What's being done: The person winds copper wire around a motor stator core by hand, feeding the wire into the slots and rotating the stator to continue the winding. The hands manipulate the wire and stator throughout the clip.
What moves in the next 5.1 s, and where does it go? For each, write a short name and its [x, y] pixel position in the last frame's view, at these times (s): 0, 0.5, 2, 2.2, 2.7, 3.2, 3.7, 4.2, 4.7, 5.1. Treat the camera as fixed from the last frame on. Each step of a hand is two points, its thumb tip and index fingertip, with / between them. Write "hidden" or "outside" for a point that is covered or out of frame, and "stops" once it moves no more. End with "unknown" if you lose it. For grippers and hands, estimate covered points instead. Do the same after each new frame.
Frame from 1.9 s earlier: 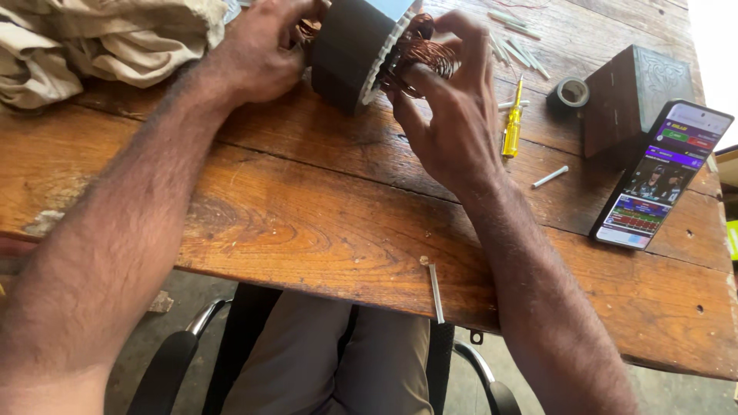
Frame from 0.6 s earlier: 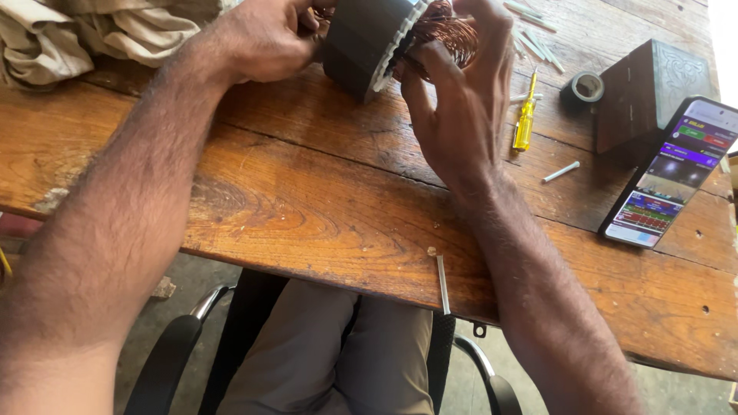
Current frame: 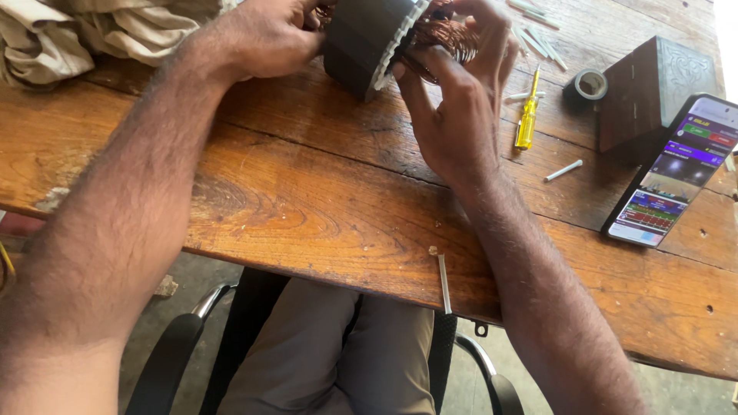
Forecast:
left hand: [315, 41]/[336, 32] [324, 31]/[325, 30] [345, 40]/[344, 30] [346, 49]/[349, 24] [336, 35]/[343, 9] [320, 42]/outside [326, 40]/outside [314, 33]/outside [315, 32]/outside [323, 38]/outside
right hand: [401, 74]/[412, 62] [402, 74]/[423, 62] [409, 84]/[422, 65] [414, 90]/[426, 70] [404, 87]/[419, 64] [410, 80]/[425, 66] [404, 75]/[418, 59] [398, 86]/[414, 64] [402, 89]/[410, 61] [400, 88]/[411, 68]

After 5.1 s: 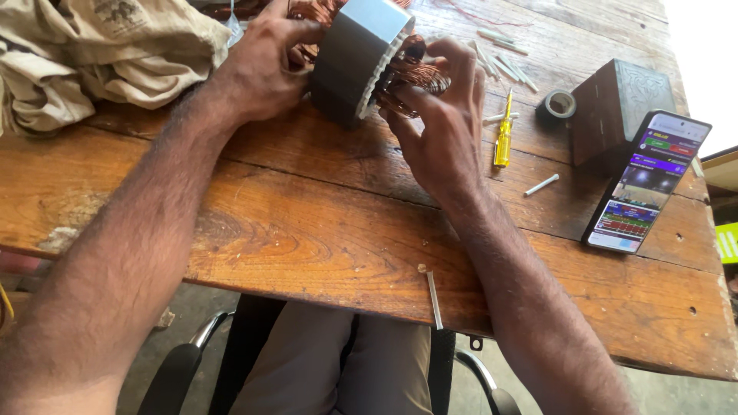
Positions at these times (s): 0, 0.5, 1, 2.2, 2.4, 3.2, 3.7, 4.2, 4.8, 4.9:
left hand: [310, 71]/[326, 36] [307, 62]/[332, 38] [320, 59]/[328, 48] [303, 68]/[325, 30] [320, 66]/[324, 24] [314, 79]/[338, 41] [320, 63]/[323, 34] [328, 68]/[333, 40] [321, 76]/[337, 50] [321, 69]/[327, 37]
right hand: [385, 114]/[395, 96] [386, 117]/[400, 97] [385, 114]/[400, 97] [384, 107]/[393, 92] [384, 113]/[389, 97] [371, 102]/[384, 89] [368, 110]/[390, 97] [373, 119]/[390, 103] [374, 106]/[393, 97] [373, 106]/[395, 100]

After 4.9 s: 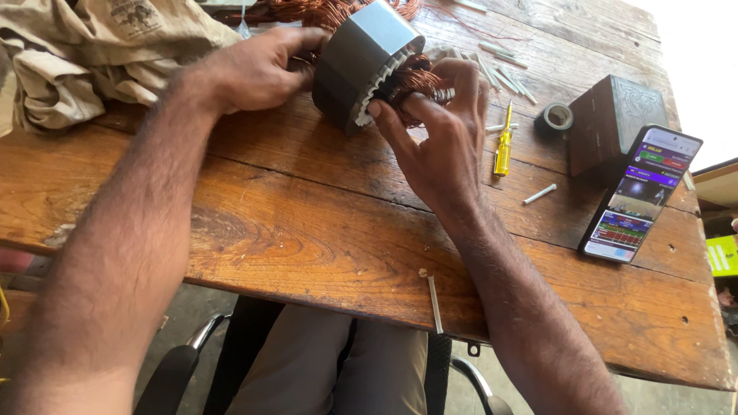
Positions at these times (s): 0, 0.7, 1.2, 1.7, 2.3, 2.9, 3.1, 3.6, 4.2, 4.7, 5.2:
left hand: [325, 75]/[332, 45] [319, 85]/[342, 62] [319, 61]/[342, 47] [314, 78]/[337, 45] [336, 62]/[338, 44] [330, 87]/[334, 58] [324, 86]/[329, 64] [328, 75]/[336, 63] [332, 61]/[334, 45] [340, 66]/[330, 65] [343, 68]/[341, 47]
right hand: [376, 113]/[397, 108] [382, 110]/[403, 107] [389, 105]/[402, 106] [390, 130]/[404, 109] [389, 117]/[394, 98] [396, 107]/[396, 100] [395, 108]/[399, 96] [387, 103]/[408, 99] [388, 103]/[405, 109] [380, 108]/[394, 91] [398, 85]/[372, 72]

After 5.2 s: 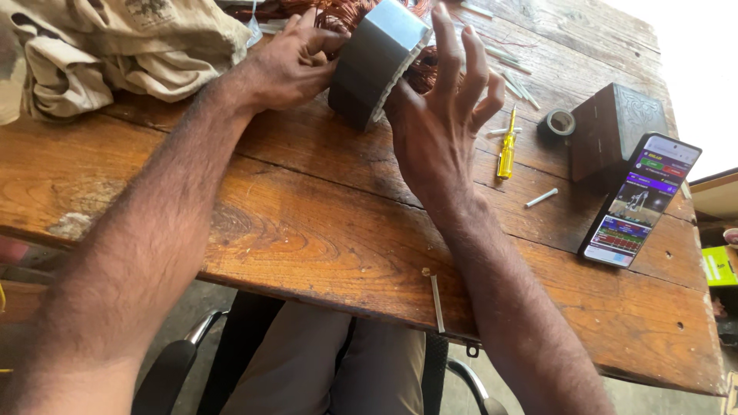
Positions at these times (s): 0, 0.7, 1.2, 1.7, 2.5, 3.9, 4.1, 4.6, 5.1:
grey motor stator with copper windings: [378, 63] [377, 62] [374, 63] [375, 63] [376, 65] [375, 65] [375, 65] [372, 65] [358, 70]
left hand: [349, 67]/[347, 46] [350, 56]/[344, 53] [351, 60]/[343, 53] [336, 60]/[331, 64] [348, 72]/[343, 68] [340, 78]/[347, 70] [339, 79]/[346, 70] [329, 81]/[343, 44] [310, 72]/[339, 37]
right hand: [404, 86]/[378, 72] [394, 114]/[409, 108] [385, 103]/[401, 102] [383, 104]/[402, 102] [398, 118]/[405, 100] [399, 119]/[405, 106] [401, 121]/[404, 107] [397, 129]/[408, 100] [389, 121]/[396, 97]

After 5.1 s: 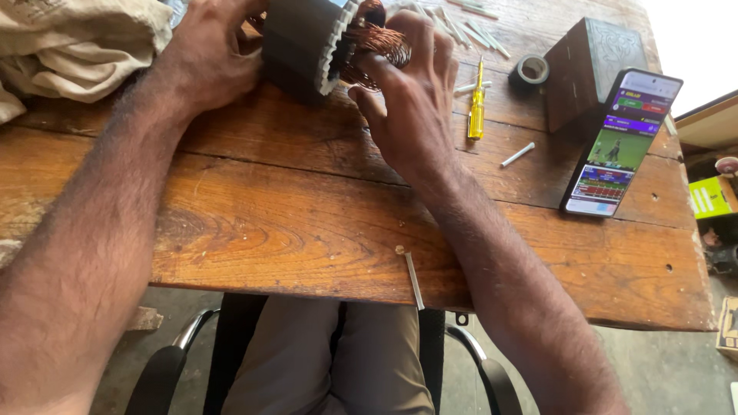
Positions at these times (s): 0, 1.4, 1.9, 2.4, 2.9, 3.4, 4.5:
left hand: [261, 49]/[286, 6] [274, 36]/[270, 11] [276, 20]/[255, 7] [276, 29]/[257, 39] [261, 53]/[290, 24] [256, 43]/[294, 41] [252, 13]/[266, 41]
right hand: [353, 93]/[356, 66] [346, 85]/[348, 65] [345, 83]/[353, 66] [346, 77]/[353, 59] [338, 77]/[350, 55] [334, 80]/[345, 62] [343, 82]/[360, 69]

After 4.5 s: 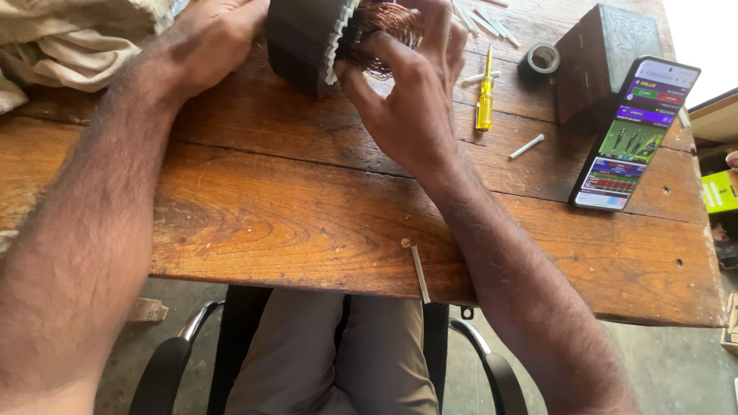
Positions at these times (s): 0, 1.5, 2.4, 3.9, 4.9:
left hand: [255, 1]/[269, 30] [268, 19]/[292, 15] [279, 9]/[265, 42] [260, 20]/[250, 43] [255, 25]/[265, 21]
right hand: [348, 72]/[365, 59] [387, 74]/[387, 46] [356, 72]/[358, 44] [347, 57]/[370, 60] [373, 74]/[374, 46]

